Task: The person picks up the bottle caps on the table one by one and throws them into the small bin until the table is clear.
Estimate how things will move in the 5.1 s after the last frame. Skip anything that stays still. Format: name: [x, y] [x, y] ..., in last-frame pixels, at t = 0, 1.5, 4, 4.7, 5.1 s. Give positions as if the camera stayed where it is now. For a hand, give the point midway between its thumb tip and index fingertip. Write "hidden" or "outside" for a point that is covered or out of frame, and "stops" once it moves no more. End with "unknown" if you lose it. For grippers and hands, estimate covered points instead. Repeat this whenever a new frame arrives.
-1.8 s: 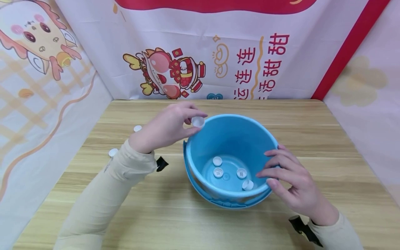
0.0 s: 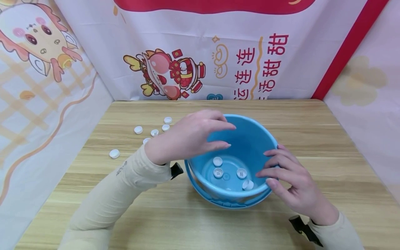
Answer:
white bottle cap: [147, 141] [147, 141] [145, 143] [161, 132] [185, 129]
left hand: [228, 141] [157, 131] [146, 146] [162, 136] [186, 134]

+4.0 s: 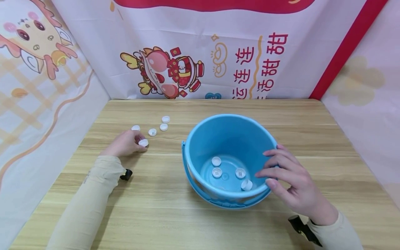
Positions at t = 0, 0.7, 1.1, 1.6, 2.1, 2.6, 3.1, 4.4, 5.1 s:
white bottle cap: [143, 143] [159, 132] [185, 130] [213, 130] [218, 132] [215, 182] stops
left hand: [143, 146] [160, 136] [186, 134] [210, 133] [216, 135] [209, 139] [188, 136] [162, 132] [160, 132]

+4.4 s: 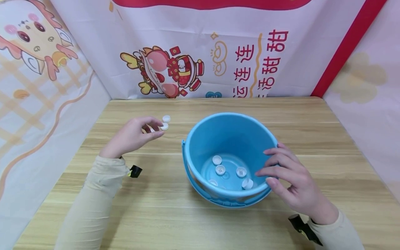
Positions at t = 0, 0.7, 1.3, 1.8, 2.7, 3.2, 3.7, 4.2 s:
white bottle cap: hidden hidden hidden [153, 130] [154, 130] [153, 130] [156, 123] [181, 115]
left hand: [161, 131] [160, 131] [156, 130] [154, 129] [155, 130] [153, 132] [157, 124] [183, 117]

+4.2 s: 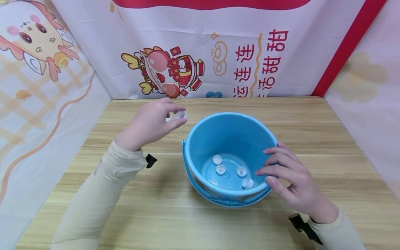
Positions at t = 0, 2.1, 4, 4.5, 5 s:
white bottle cap: [181, 115] [218, 180] stops
left hand: [183, 116] [181, 120] [167, 122] [163, 125] [165, 125]

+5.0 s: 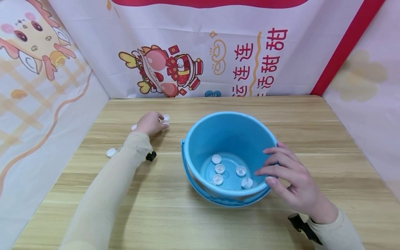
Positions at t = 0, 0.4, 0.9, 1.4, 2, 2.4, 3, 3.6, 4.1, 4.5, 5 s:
white bottle cap: [166, 125] [165, 125] hidden hidden hidden hidden [171, 115] [209, 124] [202, 172] stops
left hand: [163, 124] [163, 127] [162, 126] [163, 126] [164, 124] [163, 125] [172, 117] [212, 126] [207, 130] [183, 111] [167, 108]

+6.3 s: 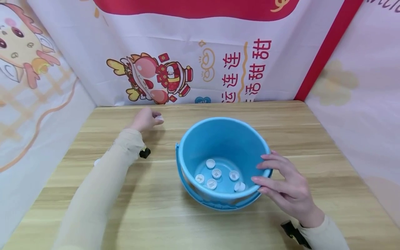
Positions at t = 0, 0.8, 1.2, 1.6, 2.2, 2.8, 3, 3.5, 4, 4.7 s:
white bottle cap: [159, 119] [195, 105] [223, 118] [235, 125] [223, 166] stops
left hand: [159, 118] [198, 105] [227, 120] [240, 129] [235, 129] [168, 116] [145, 117] [124, 127] [126, 134] [127, 133]

